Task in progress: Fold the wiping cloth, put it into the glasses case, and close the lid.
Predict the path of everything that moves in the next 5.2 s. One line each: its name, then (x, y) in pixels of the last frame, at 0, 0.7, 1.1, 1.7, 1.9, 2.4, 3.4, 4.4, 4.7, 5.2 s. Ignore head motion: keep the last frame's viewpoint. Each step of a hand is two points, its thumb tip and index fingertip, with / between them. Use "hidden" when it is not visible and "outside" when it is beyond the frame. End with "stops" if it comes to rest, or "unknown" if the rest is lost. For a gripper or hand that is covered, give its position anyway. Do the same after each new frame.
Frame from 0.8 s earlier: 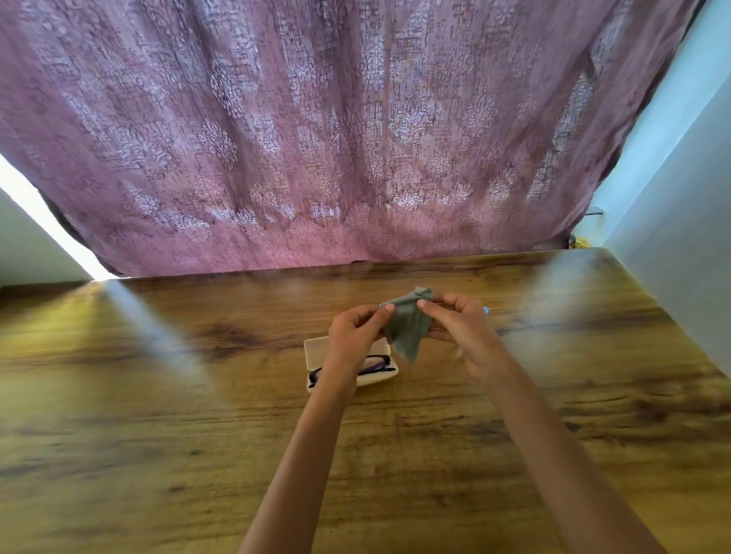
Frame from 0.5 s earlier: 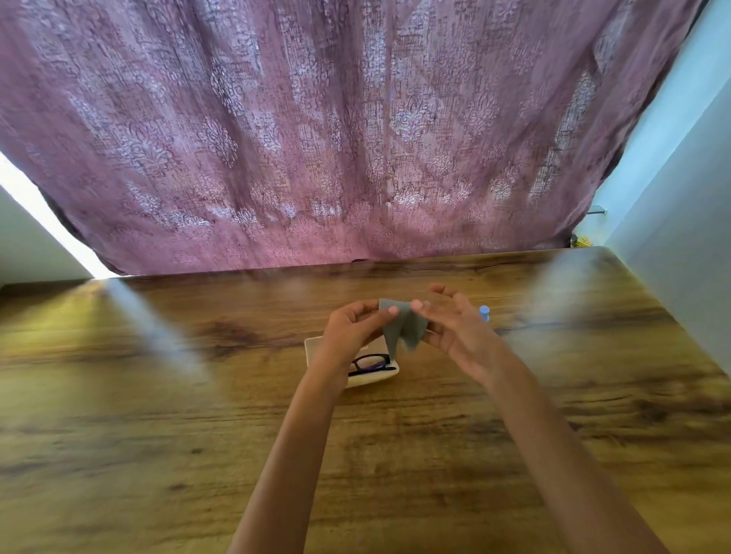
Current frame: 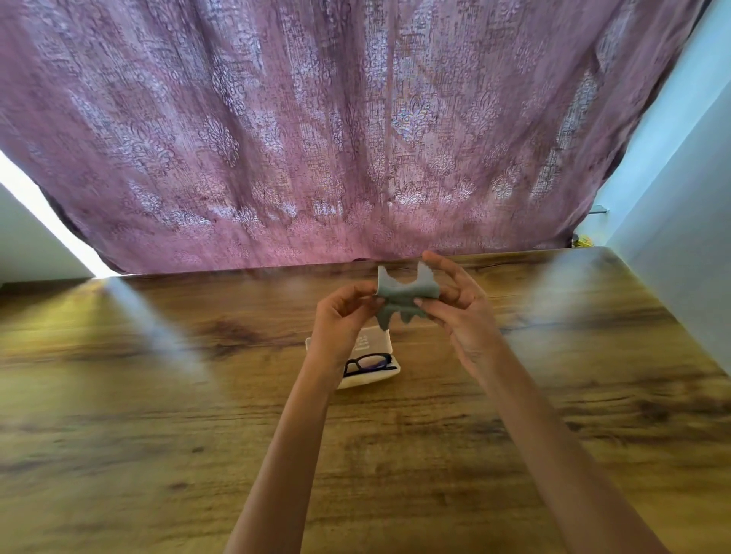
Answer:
gray-green wiping cloth: (404, 296) (399, 292) (398, 297) (399, 309) (395, 310) (389, 317) (352, 348) (357, 375) stops
dark-framed eyeglasses: (355, 367) (355, 367) (355, 367) (355, 367) (355, 367) (355, 367) (355, 367) (350, 381) (353, 379) (358, 376)
left hand: (378, 303)/(384, 288) (373, 286)/(388, 283) (373, 281)/(388, 276) (392, 313)/(393, 295) (386, 316)/(390, 296) (368, 307)/(383, 303) (338, 348)/(336, 350) (348, 402)/(297, 351) (338, 400)/(304, 351) (340, 394)/(295, 346)
right hand: (414, 302)/(424, 258) (419, 287)/(414, 282) (423, 284)/(419, 267) (423, 294)/(413, 301) (409, 325)/(404, 303) (405, 318)/(403, 313) (369, 341)/(371, 332) (371, 368)/(380, 358) (370, 359)/(383, 355) (387, 334)/(379, 333)

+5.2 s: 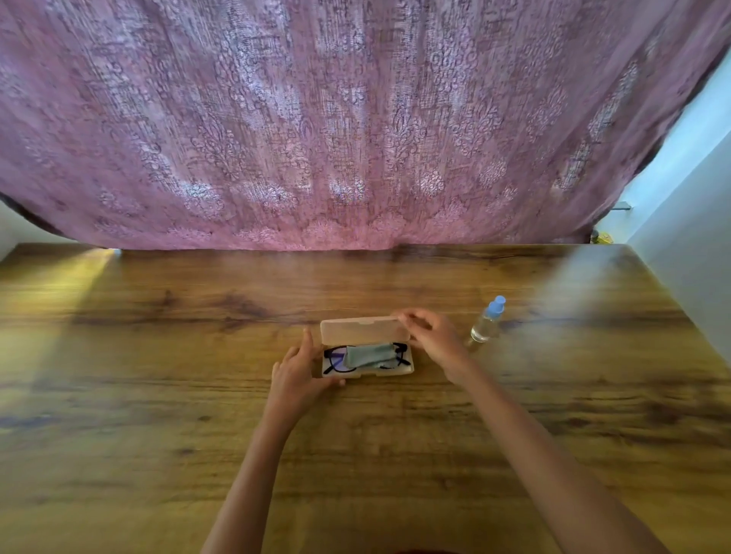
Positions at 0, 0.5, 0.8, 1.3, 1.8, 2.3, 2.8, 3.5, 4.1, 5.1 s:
translucent plastic glasses case: (367, 348) (367, 355) (366, 355) (369, 352) (378, 347) (383, 337) (381, 308) stops
small spray bottle with blue cap: (488, 320) (488, 320) (488, 320) (488, 320) (488, 320) (488, 320) (488, 320) (488, 320) (490, 317) (446, 302)
left hand: (346, 375)/(304, 324) (345, 374)/(309, 326) (346, 377)/(312, 321) (347, 353)/(336, 347) (354, 348)/(349, 341) (363, 340)/(348, 322) (361, 319)/(343, 289) (361, 330)/(340, 291) (358, 332)/(340, 296) (357, 331)/(340, 298)
right hand: (397, 319)/(389, 317) (403, 358)/(392, 341) (398, 353)/(402, 328) (397, 353)/(403, 335) (401, 349)/(411, 332) (400, 346)/(414, 322) (401, 324)/(413, 292) (436, 283)/(438, 267) (465, 321)/(491, 305) (433, 312)/(443, 299)

